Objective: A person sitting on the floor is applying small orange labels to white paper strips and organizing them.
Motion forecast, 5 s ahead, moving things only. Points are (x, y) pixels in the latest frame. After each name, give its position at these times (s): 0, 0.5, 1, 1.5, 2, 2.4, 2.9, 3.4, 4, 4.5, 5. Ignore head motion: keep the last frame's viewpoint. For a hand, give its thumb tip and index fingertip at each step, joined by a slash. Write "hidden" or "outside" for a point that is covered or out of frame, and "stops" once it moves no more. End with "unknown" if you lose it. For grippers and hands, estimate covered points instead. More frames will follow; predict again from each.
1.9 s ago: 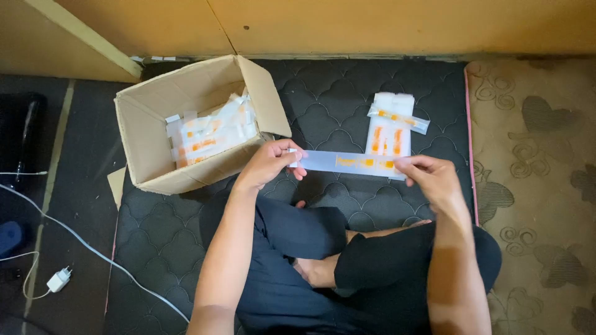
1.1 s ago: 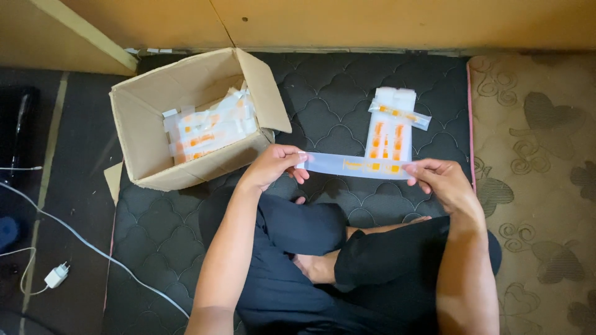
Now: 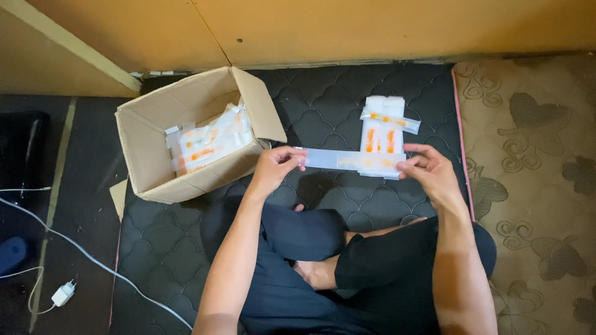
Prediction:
translucent plastic sleeve with orange print: (346, 160) (345, 162) (345, 166) (347, 168) (354, 187) (353, 194) (357, 193) (364, 200) (346, 158) (349, 164) (349, 166)
left hand: (303, 162)/(308, 152) (300, 156)/(303, 155) (298, 157)/(301, 158) (299, 163)/(300, 165) (328, 233)/(327, 235) (344, 242)/(343, 246) (350, 239)/(348, 240) (361, 244)/(361, 242) (343, 157)/(346, 142) (348, 128)/(337, 98) (351, 131)/(340, 107)
right hand: (399, 167)/(406, 144) (397, 170)/(399, 163) (399, 173)/(397, 168) (401, 173)/(399, 168) (374, 143)/(376, 133) (357, 143)/(363, 134) (361, 145)/(363, 137) (361, 150)/(362, 143) (364, 190)/(350, 208) (349, 219)/(346, 220) (349, 218)/(347, 221)

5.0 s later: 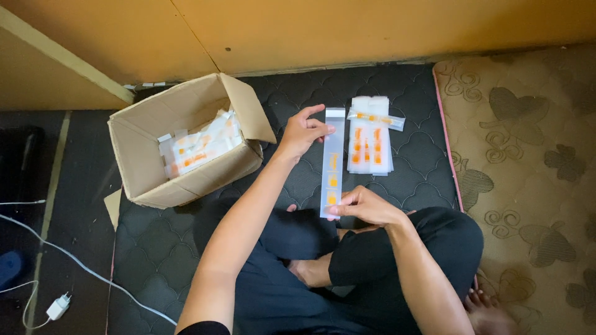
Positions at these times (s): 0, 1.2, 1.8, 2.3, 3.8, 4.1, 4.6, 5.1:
translucent plastic sleeve with orange print: (332, 164) (345, 145) (341, 133) (344, 131) hidden hidden hidden hidden
left hand: (333, 130)/(322, 109) (346, 143)/(342, 130) (343, 129)/(338, 122) (345, 128)/(340, 120) (273, 109)/(271, 108) (181, 123)/(180, 123) (196, 169)/(195, 151) (202, 178)/(204, 165)
right hand: (334, 214)/(332, 218) (334, 190)/(333, 199) (377, 122)/(378, 114) (377, 124)/(378, 114) (348, 118)/(350, 111) (267, 128)/(264, 123) (226, 153)/(220, 147) (225, 163)/(228, 156)

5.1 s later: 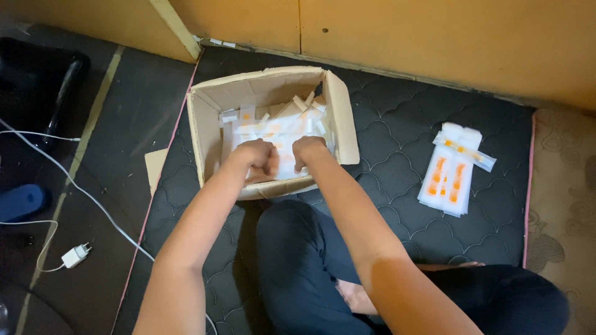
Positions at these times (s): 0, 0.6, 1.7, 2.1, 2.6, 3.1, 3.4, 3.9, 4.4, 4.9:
translucent plastic sleeve with orange print: hidden (280, 137) (456, 220) (460, 221) (480, 227) (464, 212) (458, 213) (458, 217) (459, 208) (457, 209)
left hand: (269, 176)/(270, 160) (284, 144)/(286, 136) (415, 207)/(416, 202) (412, 204)/(413, 201) (422, 206)/(424, 201) (411, 198)/(414, 193) (406, 197)/(409, 193) (410, 205)/(412, 200) (408, 204)/(410, 167) (407, 192)/(409, 195)
right hand: (299, 168)/(302, 159) (295, 142)/(296, 142) (505, 232)/(499, 229) (509, 233)/(504, 231) (453, 228)/(448, 230) (484, 216)/(478, 221) (502, 221)/(498, 227) (508, 232)/(504, 222) (502, 226)/(527, 204) (504, 225)/(505, 220)

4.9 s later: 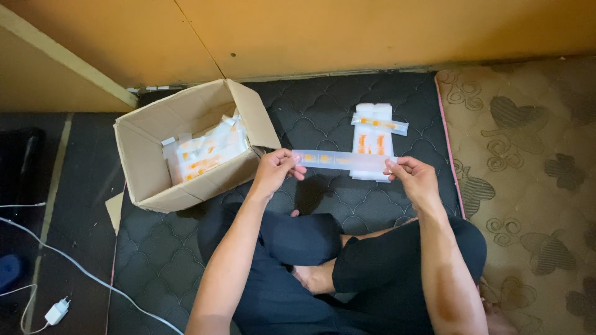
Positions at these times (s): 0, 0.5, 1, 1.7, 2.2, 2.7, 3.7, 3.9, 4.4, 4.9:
translucent plastic sleeve with orange print: (345, 161) (348, 164) (368, 178) (347, 163) (348, 165) (347, 177) (352, 177) (351, 179) (339, 165) (341, 178)
left hand: (297, 157)/(301, 159) (300, 162)/(304, 160) (314, 170)/(320, 165) (297, 160)/(303, 156) (299, 165)/(304, 162) (334, 228)/(334, 229) (346, 225)/(343, 222) (350, 223)/(348, 223) (330, 161)/(338, 152) (338, 153)/(333, 122)
right hand: (388, 165)/(390, 161) (390, 166)/(390, 162) (340, 176)/(336, 185) (378, 160)/(374, 167) (382, 162)/(377, 163) (344, 142)/(351, 145) (352, 142)/(360, 121) (348, 147)/(352, 141) (360, 181)/(349, 186) (340, 223)/(337, 222)

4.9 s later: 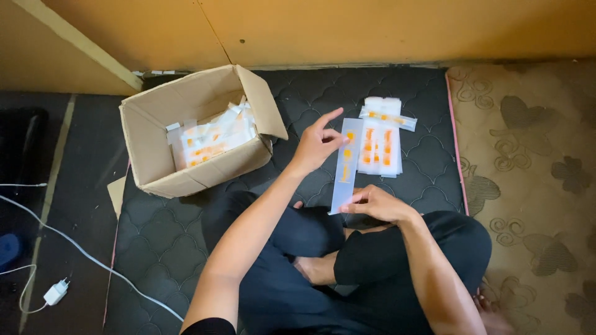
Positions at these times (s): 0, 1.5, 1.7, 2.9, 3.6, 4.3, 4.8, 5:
left hand: (344, 141)/(341, 111) (336, 140)/(336, 135) (328, 137)/(328, 135) (315, 161)/(319, 162) (302, 156)/(305, 158) (302, 160)/(305, 160) (339, 205)/(338, 205) (347, 215)/(348, 212)
right hand: (345, 212)/(341, 211) (351, 210)/(348, 211) (363, 202)/(360, 205) (346, 170)/(340, 177) (386, 147)/(373, 162) (382, 149)/(378, 160) (371, 132)/(375, 132) (363, 137)/(365, 135)

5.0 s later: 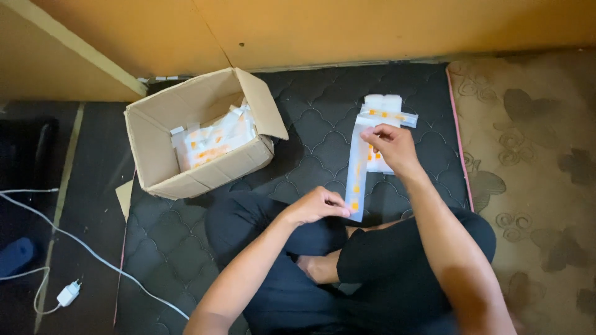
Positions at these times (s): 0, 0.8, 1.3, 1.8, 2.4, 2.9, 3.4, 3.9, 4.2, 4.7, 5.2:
translucent plastic sleeve with orange print: (359, 169) (357, 169) (357, 162) (366, 124) (376, 123) (377, 125) (376, 118) hidden hidden hidden hidden
narrow plastic packet with orange print: (389, 115) (389, 115) (389, 115) (395, 109) (402, 91) (401, 91) (397, 108) (410, 113) stops
left hand: (348, 216)/(349, 212) (352, 184)/(339, 151) (354, 171)/(352, 149) (362, 131)/(361, 108) (370, 129)/(371, 109) (385, 133)/(384, 117) (388, 125)/(387, 112) (236, 98)/(236, 98) (205, 141)/(205, 139) (229, 170)/(228, 150) (230, 159)/(230, 151)
right hand: (363, 137)/(365, 135) (363, 136)/(366, 133) (376, 111)/(372, 114) (393, 119)/(391, 113) (409, 100)/(413, 95) (413, 96)/(413, 91) (398, 112)/(399, 107) (333, 104)/(333, 96) (215, 132)/(211, 126) (243, 156)/(236, 141) (233, 145)/(236, 143)

